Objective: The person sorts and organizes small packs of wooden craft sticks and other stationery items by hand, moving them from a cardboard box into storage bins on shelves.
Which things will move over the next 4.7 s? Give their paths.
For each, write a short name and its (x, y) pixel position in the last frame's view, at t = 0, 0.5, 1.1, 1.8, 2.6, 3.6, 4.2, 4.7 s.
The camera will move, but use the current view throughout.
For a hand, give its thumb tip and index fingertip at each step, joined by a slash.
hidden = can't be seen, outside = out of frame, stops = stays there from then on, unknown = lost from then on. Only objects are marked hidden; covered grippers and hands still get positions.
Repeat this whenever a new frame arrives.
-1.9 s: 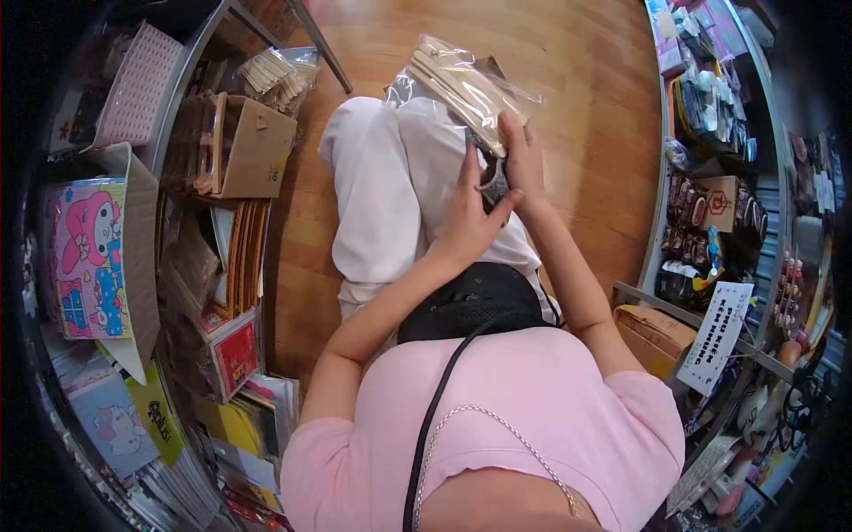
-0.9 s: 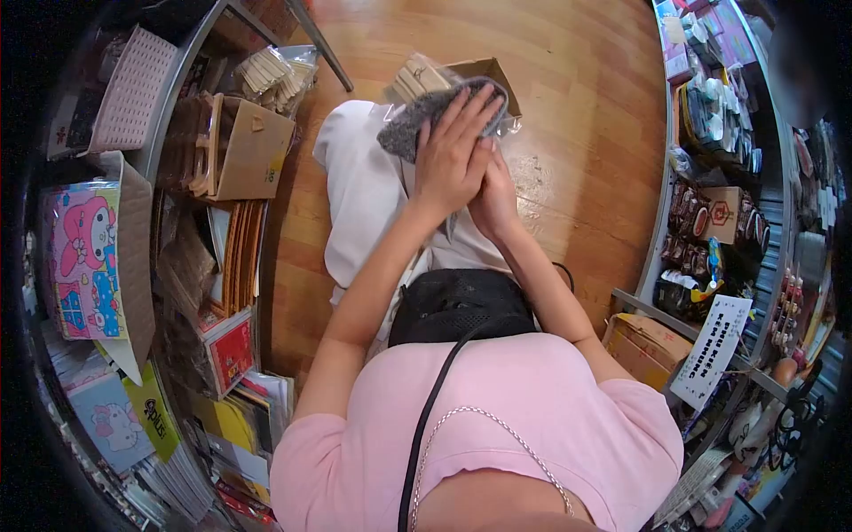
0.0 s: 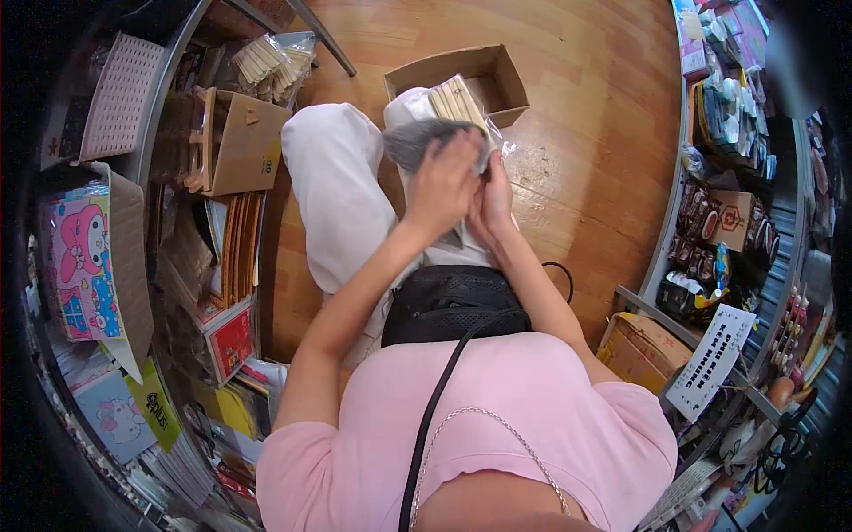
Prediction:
gray cleaning cloth: (423, 144) (411, 140) (436, 158) (402, 145) (360, 140) (529, 114) (578, 123) (582, 131)
left hand: (472, 171)/(479, 139) (459, 156)/(460, 125) (469, 178)/(474, 147) (398, 105)/(395, 91) (380, 110)/(381, 116) (439, 19)/(449, 28) (422, 110)/(418, 89) (424, 110)/(429, 102)
right hand: (497, 151)/(475, 137) (492, 147)/(473, 136) (494, 145)/(469, 140) (516, 126)/(497, 122) (224, 67)/(237, 59) (548, 98)/(531, 99) (597, 119)/(585, 114) (601, 127)/(589, 123)

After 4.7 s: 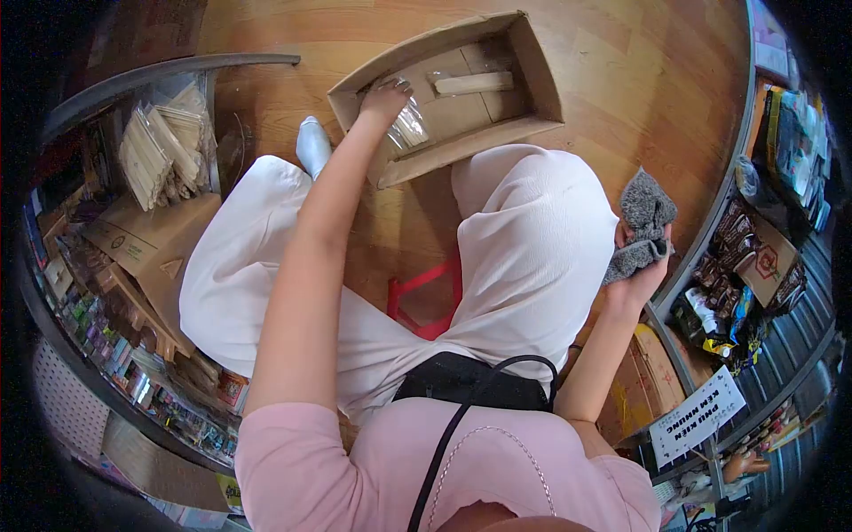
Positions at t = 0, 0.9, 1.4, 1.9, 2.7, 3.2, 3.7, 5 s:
gray cleaning cloth: (642, 226) (662, 312) (535, 460) (486, 473) (420, 406) (406, 379) (387, 384) (472, 321)
clear pack of wooden craft sticks: (406, 120) (372, 204) outside outside (425, 470) (405, 454) (370, 463) (348, 467)
left hand: (404, 109)/(410, 91) (360, 140)/(369, 108) (425, 489)/(424, 463) (421, 471)/(413, 432) (402, 364)/(421, 347) (350, 356)/(398, 326) (349, 359)/(401, 356) (346, 383)/(402, 350)
right hand: (670, 231)/(655, 217) (701, 321)/(687, 302) (561, 491)/(547, 430) (464, 488)/(467, 457) (419, 406)/(396, 415) (411, 385)/(387, 383) (398, 388)/(366, 389) (455, 315)/(454, 285)

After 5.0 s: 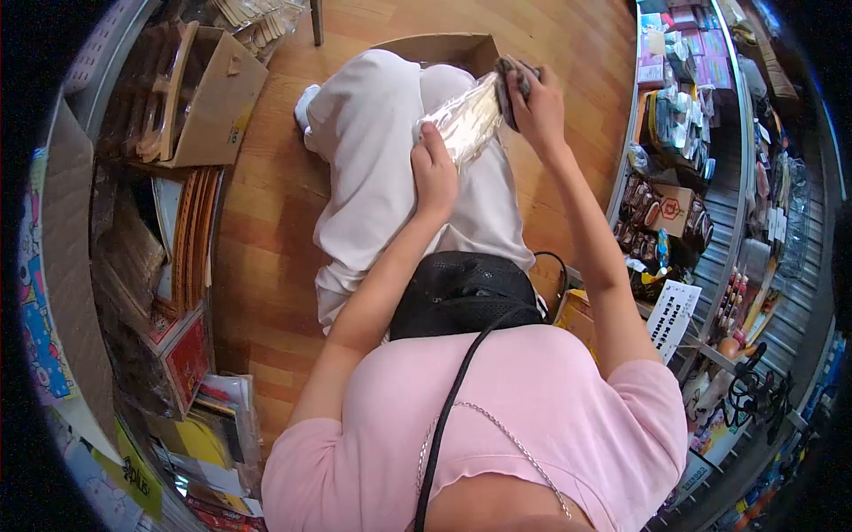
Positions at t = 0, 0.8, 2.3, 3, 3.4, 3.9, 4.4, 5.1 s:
gray cleaning cloth: (513, 90) (463, 97) (477, 115) (475, 109) (472, 138) (469, 131) (474, 138) (566, 184)
clear pack of wooden craft sticks: (467, 120) (458, 124) (466, 112) (463, 114) (475, 112) (484, 116) (486, 118) (550, 153)
left hand: (429, 119)/(457, 131) (427, 123)/(453, 141) (432, 127)/(452, 156) (434, 124)/(450, 156) (433, 126)/(451, 153) (436, 123)/(453, 152) (440, 123)/(457, 151) (517, 169)/(552, 155)
right hand: (507, 79)/(509, 61) (474, 141)/(453, 115) (469, 129)/(466, 104) (467, 122)/(466, 96) (458, 160)/(458, 129) (463, 158)/(450, 124) (473, 169)/(460, 132) (607, 119)/(543, 128)

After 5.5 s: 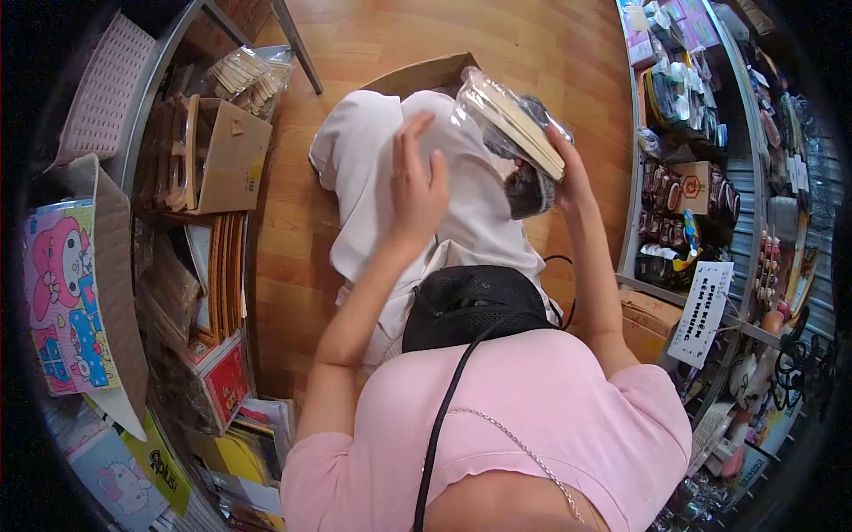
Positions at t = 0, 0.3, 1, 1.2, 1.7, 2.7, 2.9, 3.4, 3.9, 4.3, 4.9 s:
gray cleaning cloth: (528, 176) (510, 170) (457, 165) (419, 157) (488, 160) (479, 175) (474, 111) (485, 134) (464, 129) (472, 150) (438, 151)
clear pack of wooden craft sticks: (513, 124) (503, 119) (493, 121) (495, 133) (468, 130) (468, 133) (479, 153) (476, 151) (472, 154) (467, 145) (466, 149)
left hand: (450, 159)/(436, 114) (513, 180)/(489, 142) (409, 138)/(420, 132) (356, 149)/(368, 141) (509, 176)/(508, 149) (499, 192)/(493, 168) (480, 131)/(479, 105) (477, 151)/(487, 125) (457, 140)/(475, 119) (461, 152)/(479, 136) (434, 115)/(454, 96)
right hand: (552, 126)/(521, 132) (547, 139)/(508, 129) (541, 143)/(510, 135) (549, 141)/(516, 126) (516, 163)/(494, 147) (513, 157)/(480, 146) (514, 153)/(480, 137) (508, 153)/(484, 140) (507, 152)/(476, 140) (509, 154)/(477, 143) (503, 151)/(469, 140)

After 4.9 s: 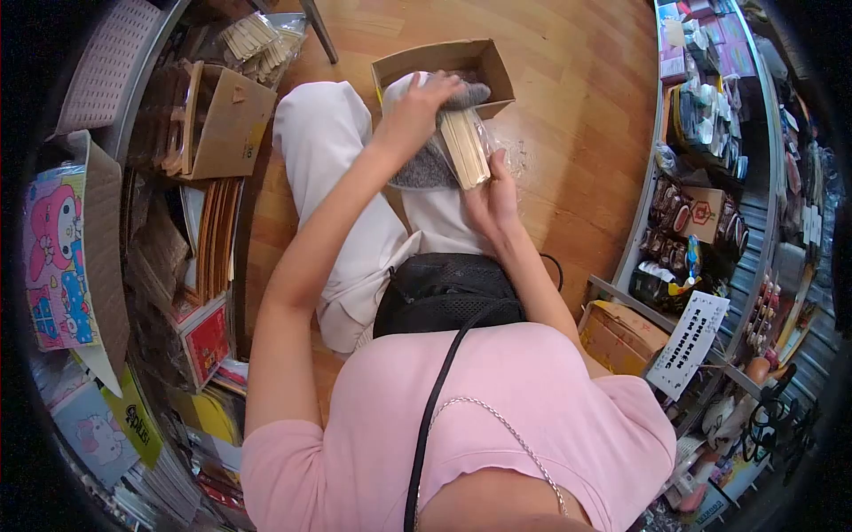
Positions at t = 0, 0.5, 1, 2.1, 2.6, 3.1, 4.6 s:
gray cleaning cloth: (434, 140) (454, 114) (439, 127) (392, 155) (387, 144) (337, 59) (502, 79)
clear pack of wooden craft sticks: (465, 141) (468, 141) (468, 140) (339, 56) hidden hidden hidden
left hand: (435, 101)/(459, 84) (447, 122)/(469, 94) (442, 115)/(457, 86) (376, 107)/(381, 108) (372, 99)/(374, 97) (328, 47)/(321, 47) (445, 88)/(438, 95)
right hand: (503, 147)/(469, 132) (504, 145)/(473, 124) (505, 148)/(475, 131) (384, 30)/(359, 32) (206, 18)/(204, 22) (406, 35)/(378, 56) (513, 64)/(505, 65)

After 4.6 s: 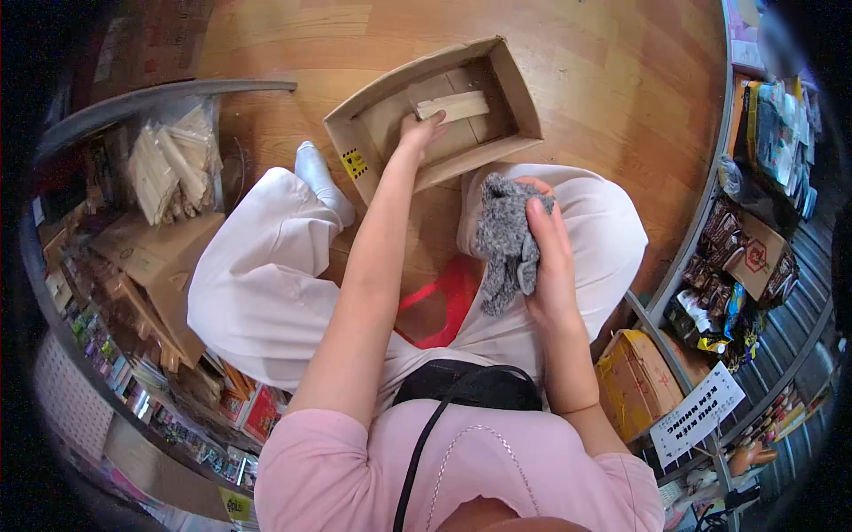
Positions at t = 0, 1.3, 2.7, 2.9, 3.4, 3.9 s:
gray cleaning cloth: (507, 237) (496, 441) (448, 333) (426, 389) (424, 401) (436, 409)
clear pack of wooden craft sticks: (453, 108) (436, 358) (423, 355) (433, 356) (430, 354) (435, 340)
left hand: (442, 112)/(436, 116) (380, 370)/(412, 347) (388, 373)/(406, 343) (378, 380)/(403, 351) (372, 377)/(400, 355) (371, 367)/(401, 341)
right hand: (530, 199)/(516, 184) (486, 449)/(503, 430) (422, 329)/(409, 312) (423, 388)/(413, 380) (417, 396)/(396, 396) (418, 403)/(395, 404)

